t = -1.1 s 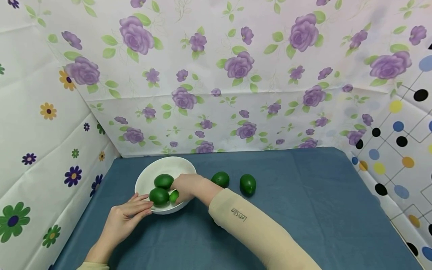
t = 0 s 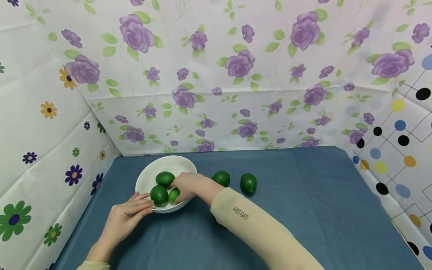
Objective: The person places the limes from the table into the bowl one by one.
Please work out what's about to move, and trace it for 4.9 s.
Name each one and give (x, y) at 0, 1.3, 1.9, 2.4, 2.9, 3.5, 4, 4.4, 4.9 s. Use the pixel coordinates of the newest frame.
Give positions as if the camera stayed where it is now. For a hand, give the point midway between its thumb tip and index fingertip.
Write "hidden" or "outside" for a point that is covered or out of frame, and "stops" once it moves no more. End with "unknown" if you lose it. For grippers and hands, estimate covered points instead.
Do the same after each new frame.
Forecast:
right hand: (172, 195) (185, 182) (204, 181) (220, 180) (232, 178) (241, 179) unknown

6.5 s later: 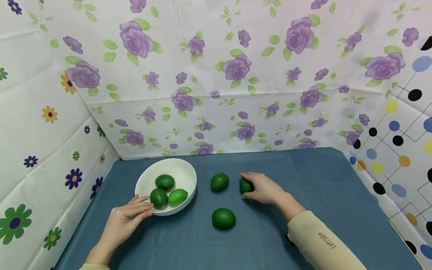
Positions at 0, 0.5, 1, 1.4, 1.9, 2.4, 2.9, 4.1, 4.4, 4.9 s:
dark green lime: (246, 187) (246, 186) (246, 185) (244, 182) (241, 179) (236, 178) (230, 177) (220, 176) (217, 177) (211, 176)
right hand: (237, 182) (237, 181) (237, 180) (235, 178) (231, 176) (227, 176) (221, 174) (211, 175) (208, 175) (201, 174)

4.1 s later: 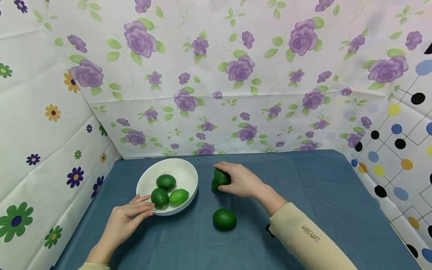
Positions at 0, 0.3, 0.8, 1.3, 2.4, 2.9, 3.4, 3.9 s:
dark green lime: (222, 177) (219, 177) (213, 176) (205, 175) (190, 175) (187, 177) (184, 180) (184, 182)
right hand: (213, 176) (210, 175) (203, 174) (196, 174) (183, 174) (180, 176) (178, 181) (179, 181)

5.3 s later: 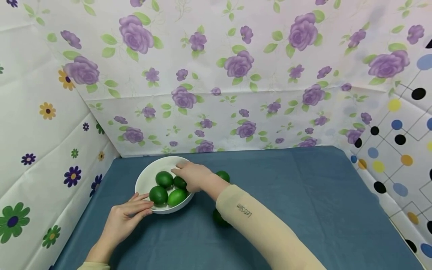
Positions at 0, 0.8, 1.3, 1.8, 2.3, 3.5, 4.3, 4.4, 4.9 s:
right hand: (177, 178) (181, 182) (202, 187) (217, 200) (226, 203) (216, 216) (217, 218) (217, 217) (218, 215)

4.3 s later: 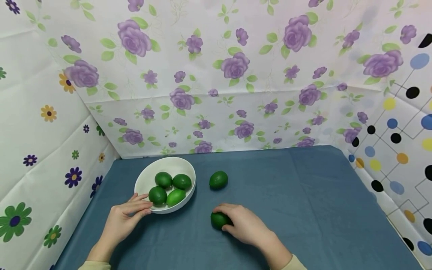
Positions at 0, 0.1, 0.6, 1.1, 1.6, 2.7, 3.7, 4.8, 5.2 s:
dark green lime: (221, 220) (221, 220) (222, 218) (223, 217) (222, 214) (220, 209) (218, 205) (203, 190) (195, 185)
right hand: (215, 217) (215, 217) (216, 214) (216, 214) (216, 211) (214, 207) (212, 204) (197, 189) (191, 184)

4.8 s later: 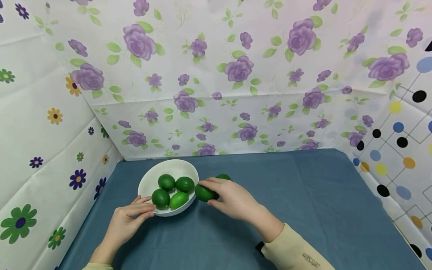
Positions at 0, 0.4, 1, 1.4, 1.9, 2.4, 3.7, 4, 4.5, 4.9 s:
dark green lime: (206, 193) (199, 188) (191, 179) (189, 172) (187, 172) (184, 172) (180, 169) (180, 169) (179, 174) (179, 174)
right hand: (200, 192) (194, 187) (186, 178) (185, 171) (182, 170) (179, 171) stops

